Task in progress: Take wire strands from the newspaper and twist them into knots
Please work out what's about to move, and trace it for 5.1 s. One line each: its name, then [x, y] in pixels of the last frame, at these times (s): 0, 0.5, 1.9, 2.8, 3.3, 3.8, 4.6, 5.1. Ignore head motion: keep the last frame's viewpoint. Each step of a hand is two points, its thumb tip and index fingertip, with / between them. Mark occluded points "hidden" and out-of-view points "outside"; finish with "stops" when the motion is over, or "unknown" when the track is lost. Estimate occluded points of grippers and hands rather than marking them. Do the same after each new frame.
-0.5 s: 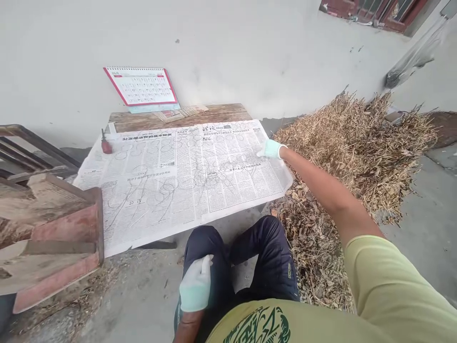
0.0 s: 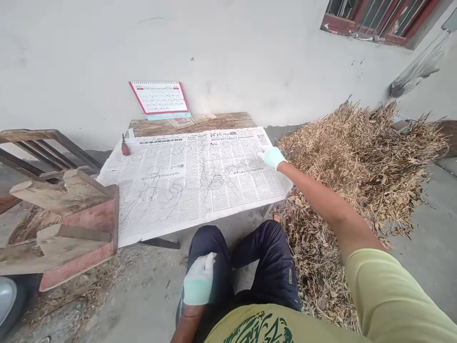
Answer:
thin metal wire strand: hidden [250, 166] [232, 221] [233, 248] [228, 258] [226, 275] [225, 305] [221, 282]
left hand: [211, 254]/[215, 256] [205, 246]/[212, 245] unknown
right hand: [261, 153]/[263, 155] [250, 162]/[252, 166] [239, 208]/[237, 217] [232, 232]/[226, 228] [231, 238]/[226, 242] [236, 250]/[236, 256] [237, 267]/[245, 277] [236, 251]/[228, 261]

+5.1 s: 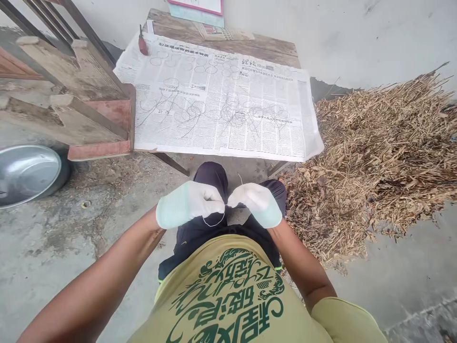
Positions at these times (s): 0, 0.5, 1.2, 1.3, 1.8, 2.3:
thin metal wire strand: [224, 210] [228, 217] [237, 196] [236, 188] [230, 190] [231, 189]
left hand: [221, 208]/[216, 213] [226, 221]/[223, 226] [235, 198]/[231, 205] [238, 192]/[236, 199] [231, 195]/[234, 195] [230, 213]/[222, 230]
right hand: [245, 188]/[234, 195] [233, 198]/[229, 205] [240, 187]/[237, 188] [236, 192]/[234, 195] [230, 202]/[231, 208] [233, 201]/[234, 205]

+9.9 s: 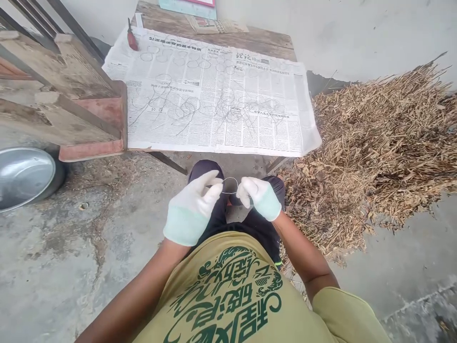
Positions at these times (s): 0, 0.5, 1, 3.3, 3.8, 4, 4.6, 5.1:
left hand: [220, 183]/[217, 174] [223, 176]/[227, 177] [229, 170]/[231, 175] [208, 176]/[210, 181] [211, 174]/[213, 179] [209, 174]/[212, 180] [212, 174]/[215, 179] [254, 151]/[256, 152]
right hand: [242, 177]/[240, 198] [230, 185]/[227, 206] [244, 182]/[239, 194] unknown

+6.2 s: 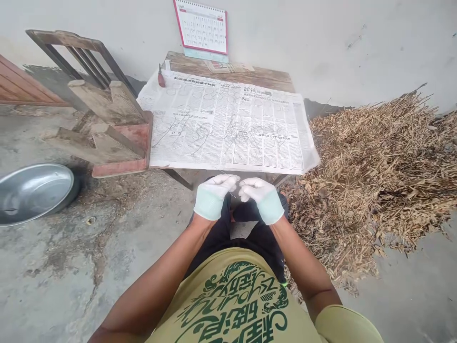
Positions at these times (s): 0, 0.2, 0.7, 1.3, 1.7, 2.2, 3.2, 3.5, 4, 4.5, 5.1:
thin metal wire strand: [238, 190] [237, 191] [238, 203] [237, 216] [234, 219] [234, 208] [225, 198] [224, 203] [229, 202] [232, 207] [234, 206]
left hand: [236, 177]/[238, 178] [234, 180]/[237, 180] [241, 196]/[241, 201] [238, 222]/[236, 226] [238, 220]/[236, 224] [235, 215]/[233, 219] [229, 193]/[232, 195] [224, 188]/[227, 191] [228, 198]/[228, 204] [231, 197]/[229, 193] [230, 197]/[228, 191]
right hand: [243, 188]/[239, 184] [243, 188]/[239, 184] [245, 186]/[236, 174] [240, 206]/[256, 197] [234, 209]/[253, 202] [244, 194]/[263, 191] [240, 195]/[236, 205] [238, 195]/[236, 206] [240, 193]/[242, 203] [238, 192]/[243, 202] [239, 191]/[241, 199]

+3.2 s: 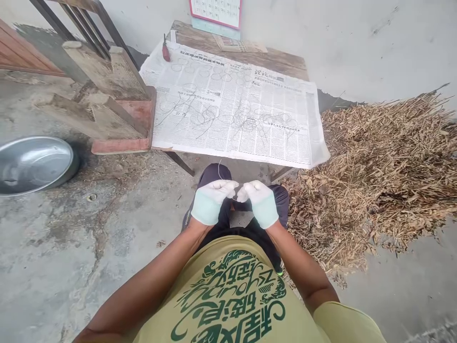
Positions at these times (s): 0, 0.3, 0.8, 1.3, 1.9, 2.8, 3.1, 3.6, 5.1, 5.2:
thin metal wire strand: [230, 187] [228, 191] [234, 191] [236, 197] [238, 195] [235, 191] [234, 193] [236, 186] [231, 210] [232, 211]
left hand: [235, 182]/[237, 185] [230, 177]/[232, 179] [232, 187]/[231, 193] [235, 186]/[233, 182] [235, 186]/[232, 180] [225, 193]/[225, 182] [231, 192]/[229, 182] [236, 192]/[235, 187] [237, 208]/[236, 209] [236, 209]/[236, 210]
right hand: [245, 185]/[241, 195] [244, 185]/[241, 196] [245, 183]/[246, 194] [243, 182]/[248, 192] [245, 181]/[245, 189] [244, 192]/[240, 197] [245, 189]/[242, 191] [240, 189]/[234, 195] [237, 197]/[239, 199] [238, 196]/[240, 200]

